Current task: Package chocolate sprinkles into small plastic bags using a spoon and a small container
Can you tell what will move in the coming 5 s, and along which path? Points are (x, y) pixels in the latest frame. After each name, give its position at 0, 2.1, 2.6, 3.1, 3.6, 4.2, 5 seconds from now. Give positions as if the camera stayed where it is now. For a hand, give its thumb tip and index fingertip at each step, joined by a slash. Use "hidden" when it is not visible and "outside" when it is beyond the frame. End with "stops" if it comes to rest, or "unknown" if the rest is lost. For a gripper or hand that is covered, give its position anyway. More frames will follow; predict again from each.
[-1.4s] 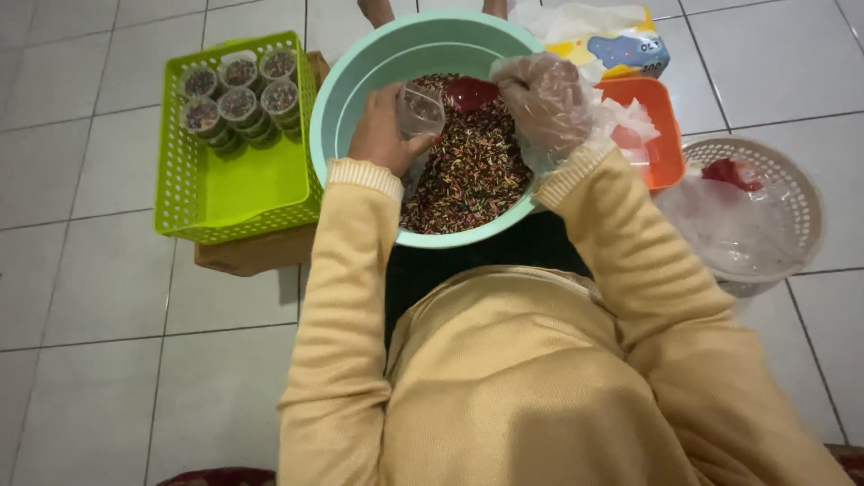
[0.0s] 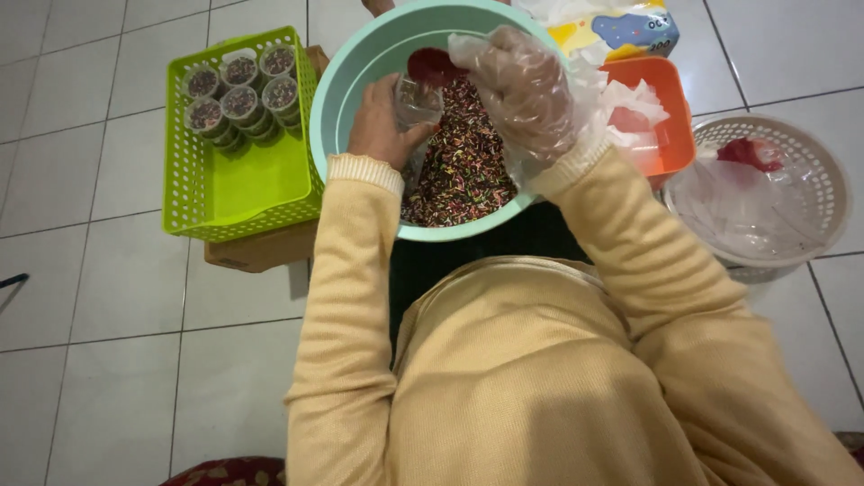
red plastic spoon: (435, 65) (478, 82) (450, 62) (458, 93) (417, 74) (457, 108) (441, 81)
right hand: (482, 52)/(477, 42) (524, 48)/(508, 81) (480, 38)/(470, 49) (487, 65)/(470, 79) (467, 60)/(447, 61) (481, 88)/(465, 96) (481, 57)/(465, 69)

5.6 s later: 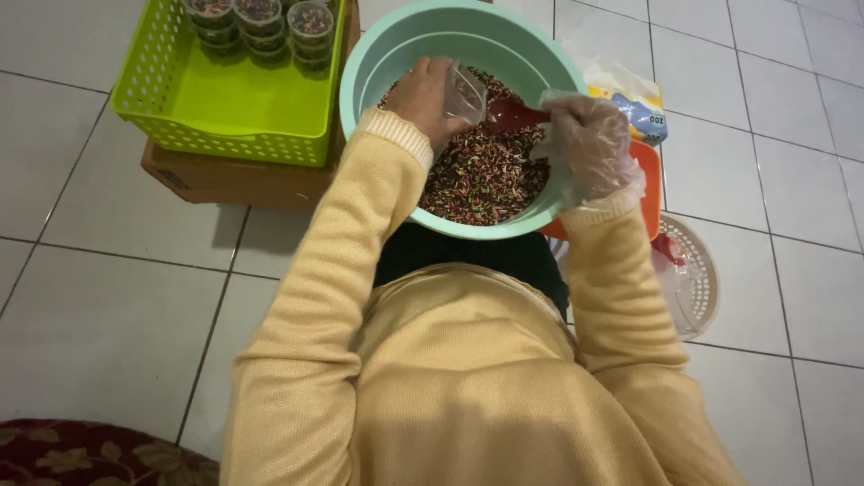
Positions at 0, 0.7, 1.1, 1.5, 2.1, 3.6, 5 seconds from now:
red plastic spoon: (513, 115) (515, 87) (507, 109) (529, 87) (519, 108) stops
right hand: (561, 110)/(542, 111) (549, 81)/(535, 76) (542, 103)/(524, 100) (569, 85)/(554, 82) (559, 102)/(543, 93) (546, 101)/(522, 95) (550, 95)/(532, 98)

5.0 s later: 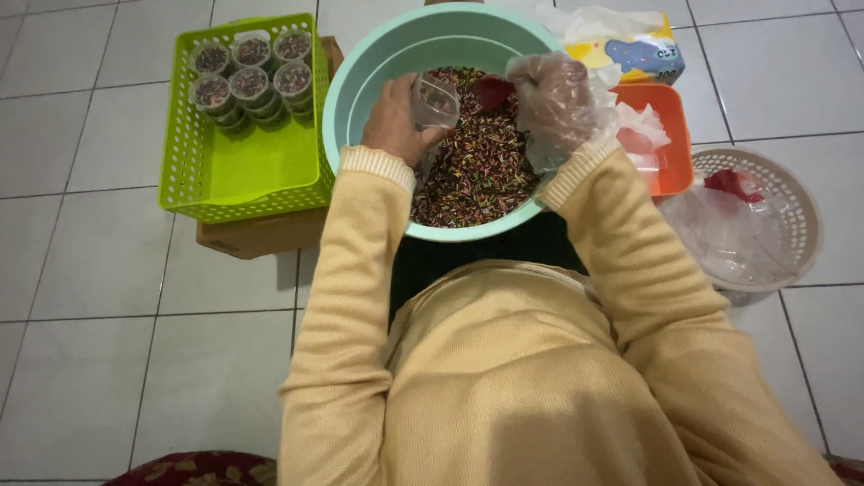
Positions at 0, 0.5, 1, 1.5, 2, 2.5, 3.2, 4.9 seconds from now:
red plastic spoon: (493, 92) (461, 64) (489, 96) (485, 73) (504, 86) (497, 100) (480, 74) (482, 94)
right hand: (520, 76)/(503, 84) (507, 44)/(488, 48) (528, 77)/(507, 80) (530, 52)/(511, 63) (538, 66)/(521, 77) (541, 82)/(517, 86) (523, 58)/(500, 64) (512, 73)/(496, 79)

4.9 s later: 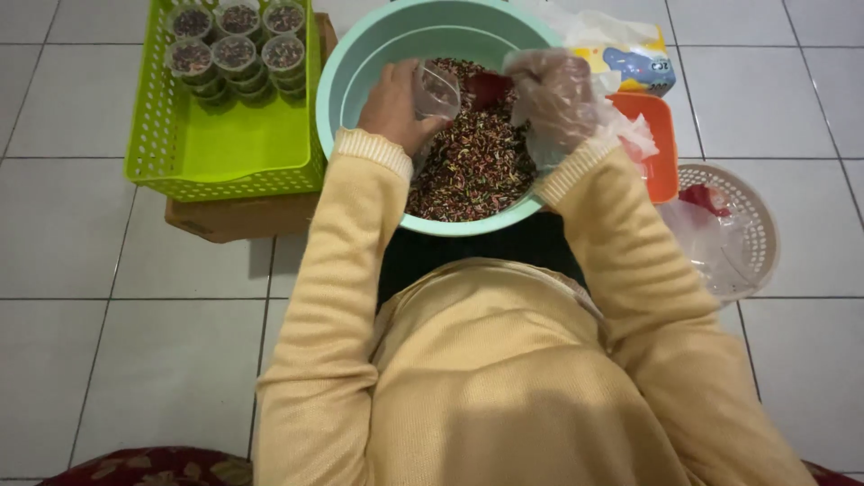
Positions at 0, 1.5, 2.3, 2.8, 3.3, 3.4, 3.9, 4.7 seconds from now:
red plastic spoon: (489, 88) (497, 89) (512, 93) (506, 89) (501, 74) (502, 87) (499, 92) (491, 89)
right hand: (521, 70)/(505, 74) (542, 75)/(521, 79) (545, 84)/(524, 89) (551, 69)/(531, 76) (542, 72)/(521, 62) (539, 77)/(522, 81) (546, 74)/(526, 73) (509, 82)/(493, 78)

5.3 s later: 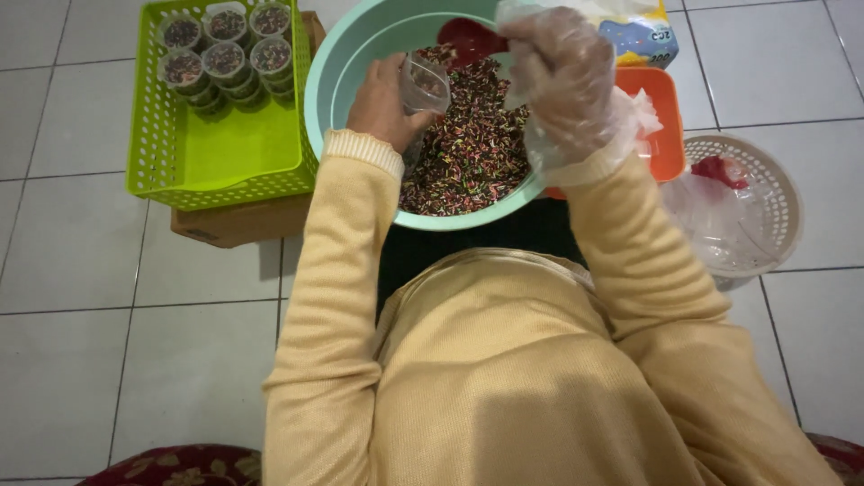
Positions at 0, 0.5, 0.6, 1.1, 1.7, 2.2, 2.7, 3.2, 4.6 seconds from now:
red plastic spoon: (470, 40) (472, 68) (468, 78) (476, 72) (482, 69) (480, 90) (448, 49) (503, 98) (489, 43)
right hand: (520, 26)/(501, 30) (511, 56)/(489, 47) (504, 61)/(486, 59) (527, 47)/(512, 51) (524, 45)/(500, 53) (522, 66)/(505, 71) (514, 42)/(490, 43) (539, 79)/(508, 89) (543, 42)/(525, 37)

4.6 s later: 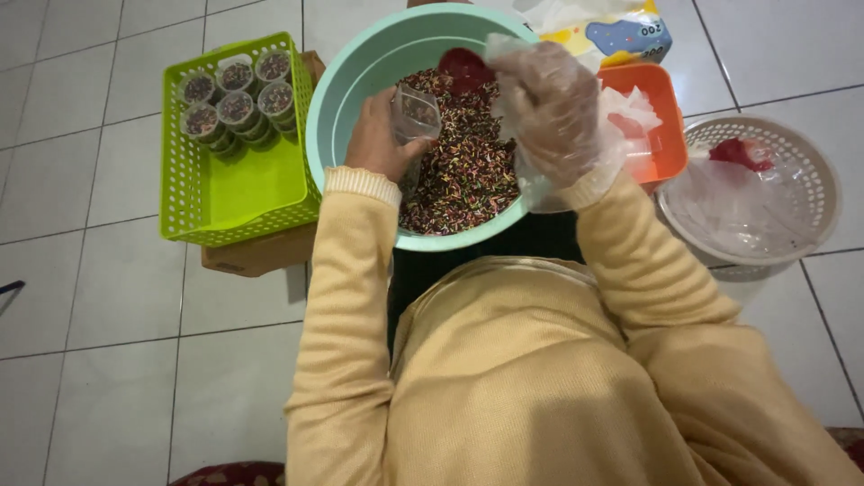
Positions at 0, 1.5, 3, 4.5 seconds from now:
red plastic spoon: (464, 69) (467, 90) (473, 105) (404, 93)
small clear container with plastic bag: (414, 116) (417, 113) (418, 114) (330, 88)
left hand: (433, 145)/(397, 92) (432, 144)/(395, 88) (433, 142)/(396, 87) (352, 101)/(297, 63)
right hand: (517, 61)/(497, 60) (494, 134)/(466, 104) (493, 83)/(478, 80) (489, 116)/(408, 70)

